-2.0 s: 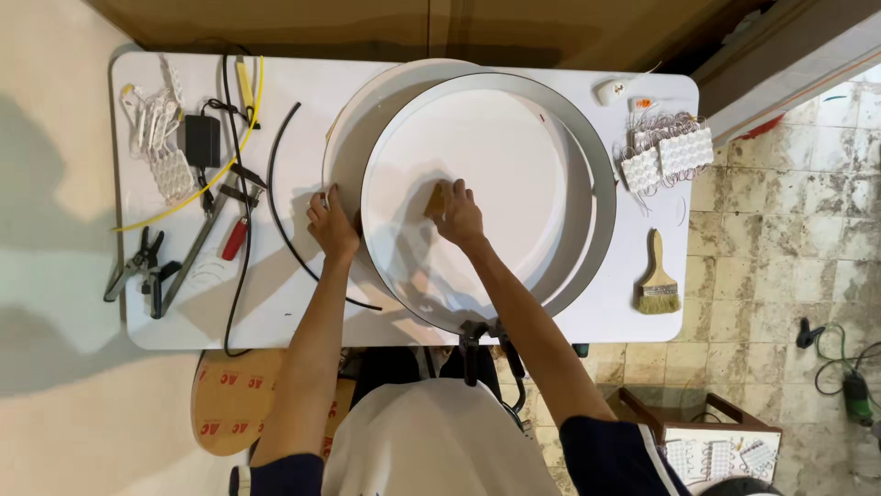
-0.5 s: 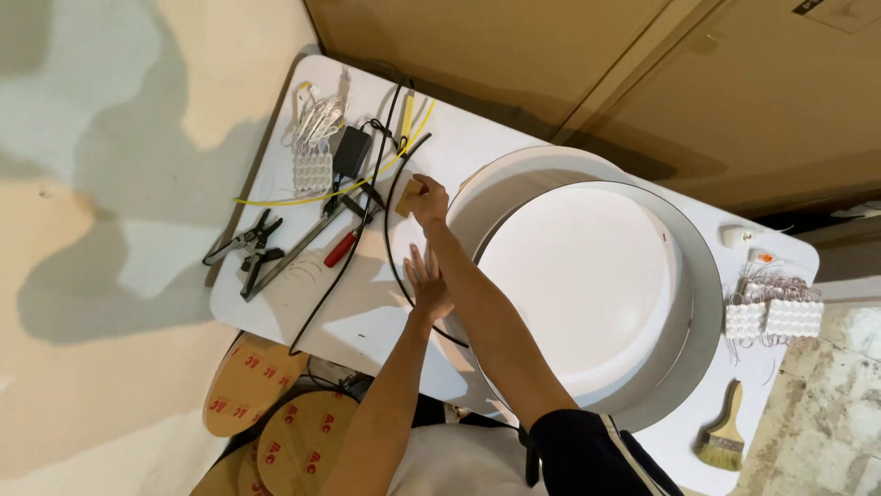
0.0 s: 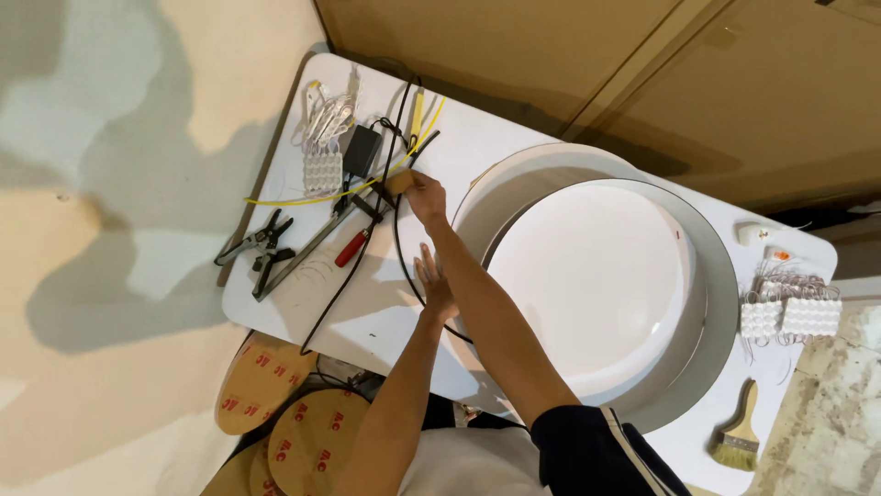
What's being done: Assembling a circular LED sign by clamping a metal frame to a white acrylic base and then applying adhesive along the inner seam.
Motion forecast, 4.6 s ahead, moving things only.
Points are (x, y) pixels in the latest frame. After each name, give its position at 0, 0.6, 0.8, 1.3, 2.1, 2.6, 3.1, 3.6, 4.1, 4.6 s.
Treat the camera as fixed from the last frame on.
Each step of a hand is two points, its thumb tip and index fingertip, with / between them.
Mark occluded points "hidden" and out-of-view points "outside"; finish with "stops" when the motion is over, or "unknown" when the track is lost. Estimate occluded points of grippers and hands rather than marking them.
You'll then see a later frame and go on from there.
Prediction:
gray metal ring frame: (610, 306) (610, 306) (600, 304) (594, 291) (575, 279) (574, 273) (578, 273) (577, 276) (558, 290) (553, 292)
white acrylic disc: (567, 267) (567, 267) (567, 267) (567, 267) (567, 267) (567, 267) (558, 267) (560, 266) (543, 283) (537, 288)
curved black trim strip: (399, 251) (399, 251) (399, 251) (399, 251) (399, 251) (399, 251) (358, 261) (364, 250) stops
left hand: (468, 290)/(459, 253) (475, 282)/(459, 248) (474, 278)/(458, 244) (490, 292)/(479, 267) (472, 253)/(467, 248) (441, 256)/(441, 256) (379, 322)/(376, 323) (484, 237)/(465, 222) (429, 266)/(442, 268) (463, 348)/(431, 339)
right hand: (411, 189)/(414, 173) (595, 276)/(595, 253) (699, 380)/(719, 374) (660, 411)/(703, 399) (695, 360)/(711, 345) (676, 342)/(702, 325) (560, 327)/(568, 299) (573, 264)/(622, 243) (552, 305)/(598, 267) (557, 307)/(571, 246)

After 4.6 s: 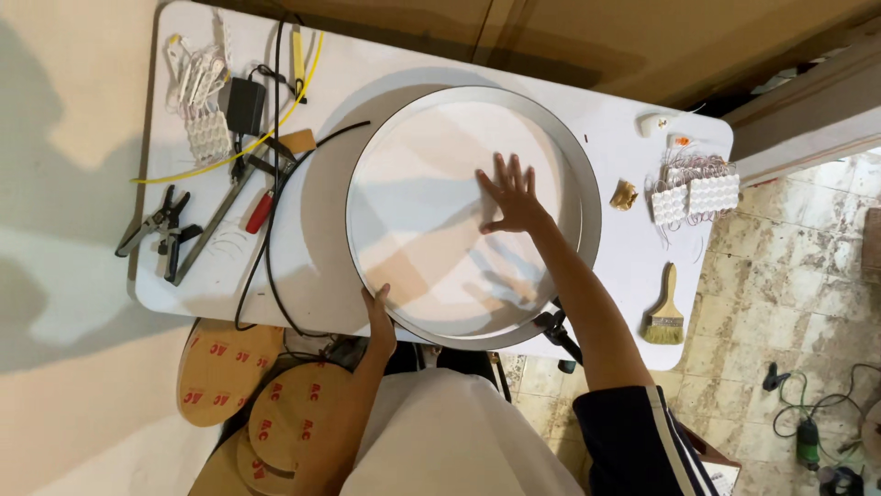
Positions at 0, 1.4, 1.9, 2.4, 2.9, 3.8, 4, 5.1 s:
gray metal ring frame: (474, 218) (483, 218) (490, 214) (483, 214) (509, 219) (490, 207) (491, 207) (512, 210)
left hand: (388, 286)/(363, 286) (409, 301)/(386, 291) (398, 280)/(377, 271) (384, 281)/(373, 263) (485, 265)/(494, 248) (586, 247)/(579, 255) (584, 248)/(578, 257) (569, 264)/(635, 266)
right hand: (475, 229)/(477, 167) (559, 318)/(582, 301) (535, 341)/(533, 332) (500, 311)/(500, 298) (551, 334)/(578, 332) (550, 316)/(582, 300) (553, 314)/(582, 298) (556, 312)/(582, 288)

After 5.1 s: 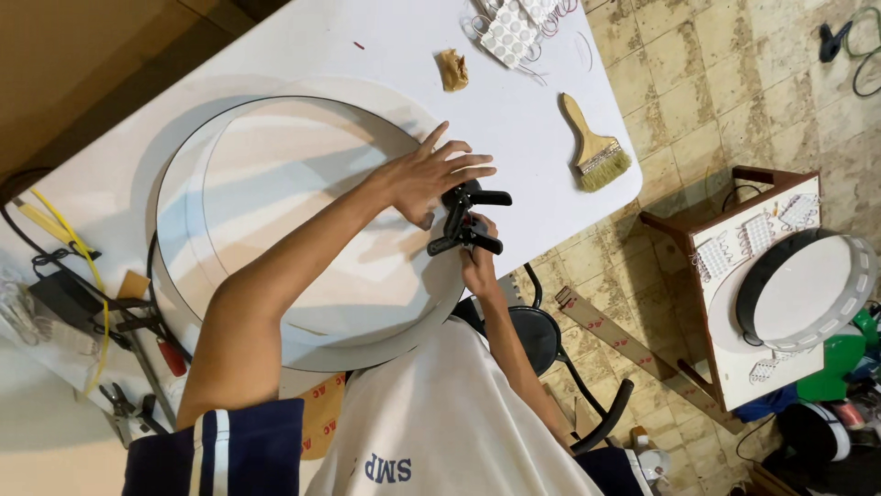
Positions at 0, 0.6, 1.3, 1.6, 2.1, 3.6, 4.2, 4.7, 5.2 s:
gray metal ring frame: (311, 233) (318, 229) (322, 228) (325, 228) (322, 241) (305, 281) (314, 279) (322, 272) (301, 235)
left hand: (428, 213)/(488, 167) (436, 212)/(473, 171) (449, 172)/(442, 173) (452, 172)/(444, 173) (462, 178)/(456, 181) (450, 206)/(448, 204) (462, 194)/(461, 192) (312, 363)/(293, 416) (263, 348)/(265, 339)
right hand: (467, 248)/(474, 208) (464, 249)/(477, 208) (471, 255)/(472, 241) (472, 251)/(471, 237) (477, 245)/(475, 243) (470, 256)/(474, 252) (479, 249)/(480, 244) (475, 245)/(478, 235) (464, 263)/(475, 250)

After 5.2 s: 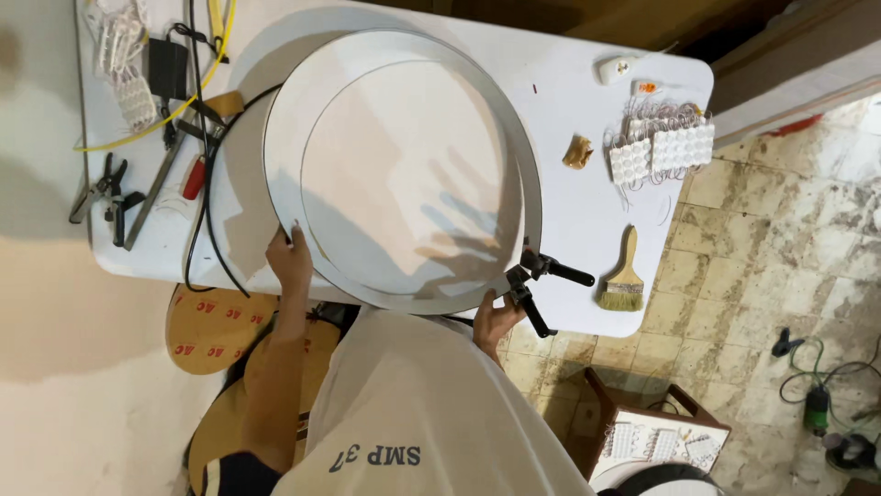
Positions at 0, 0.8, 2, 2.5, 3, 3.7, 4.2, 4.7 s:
gray metal ring frame: (402, 172) (423, 137) (411, 132) (407, 133) (410, 129) (406, 124) stops
black spring clamp: (529, 303) (529, 303) (529, 303) (529, 303) (529, 303) (529, 303) (483, 269) (485, 271)
left hand: (292, 230)/(294, 224) (456, 306)/(477, 286) (466, 270)/(466, 267) (467, 259)/(459, 250) stops
right hand: (485, 290)/(498, 287) (477, 290)/(487, 295) (494, 273)/(495, 272) (494, 242)/(494, 242) (496, 243)/(496, 237) (491, 259)/(507, 233) (482, 301)/(456, 234) (479, 301)/(472, 263)

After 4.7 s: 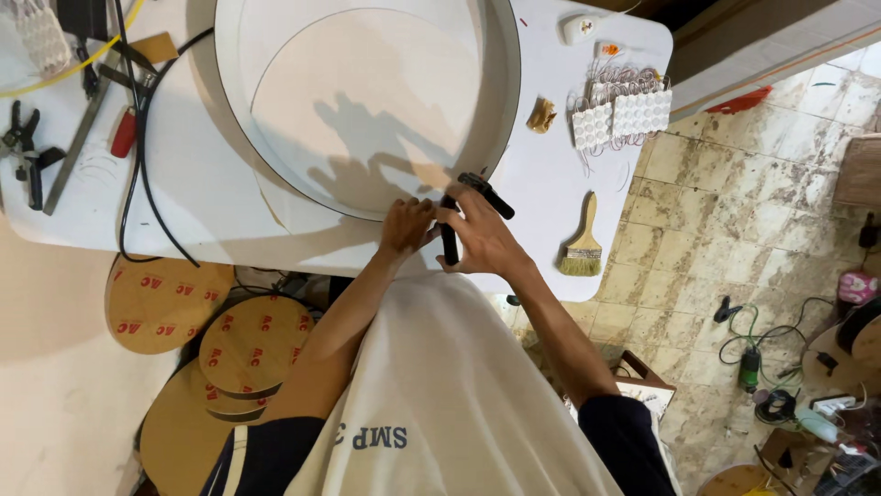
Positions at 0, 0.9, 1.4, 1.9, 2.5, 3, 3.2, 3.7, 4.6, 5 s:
gray metal ring frame: (368, 77) (365, 73) (366, 65) (370, 57) (384, 36) (399, 36) (407, 42) (384, 59) (375, 55) (381, 49)
black spring clamp: (449, 234) (515, 256) stops
left hand: (435, 232)/(428, 220) (441, 225)/(430, 218) (436, 227)/(430, 211) (399, 226)/(382, 210) (415, 207)/(392, 193) (423, 208)/(405, 194) (383, 239)/(396, 211) (362, 287)/(380, 283) (510, 151)/(482, 143) (503, 151)/(491, 144)
right hand: (442, 265)/(434, 225) (460, 209)/(460, 209) (468, 200)/(471, 193) (466, 198)/(457, 207) (470, 200)/(460, 203) (475, 199)/(462, 210) (473, 197)/(463, 212) (476, 199)/(468, 215) (458, 208)/(458, 221) (459, 218)/(460, 213)

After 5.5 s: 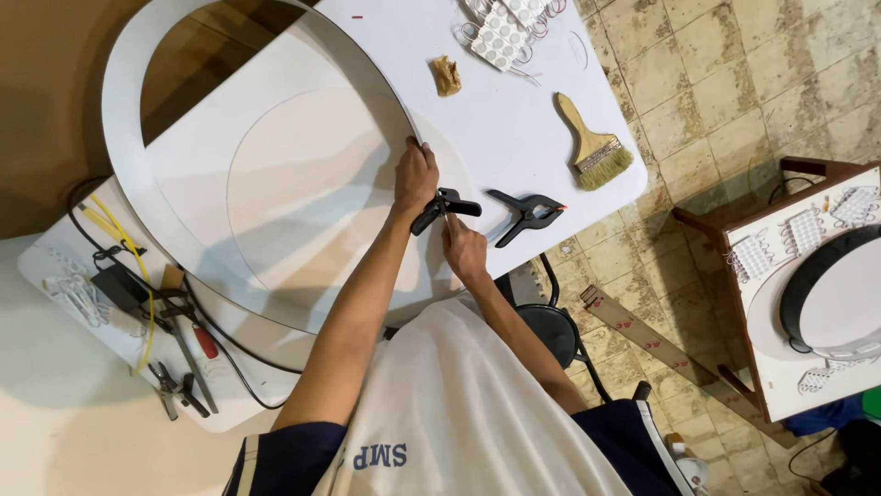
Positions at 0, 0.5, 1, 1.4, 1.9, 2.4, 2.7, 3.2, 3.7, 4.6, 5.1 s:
left hand: (426, 145)/(418, 143) (425, 147)/(417, 145) (424, 145)/(415, 145) (424, 144)/(415, 143) (364, 272)/(363, 266) (372, 349)/(371, 331) (373, 312)/(373, 302) (418, 245)/(407, 235) (427, 246)/(406, 234) (415, 233)/(406, 234) (421, 235)/(405, 234)
right hand: (448, 225)/(446, 209) (445, 226)/(445, 210) (443, 226)/(441, 218) (442, 225)/(441, 214) (446, 226)/(445, 206) (455, 230)/(444, 223) (443, 221)/(436, 215) (430, 231)/(427, 225) (421, 224)/(429, 219) (419, 213)/(416, 208) (417, 217)/(416, 213)

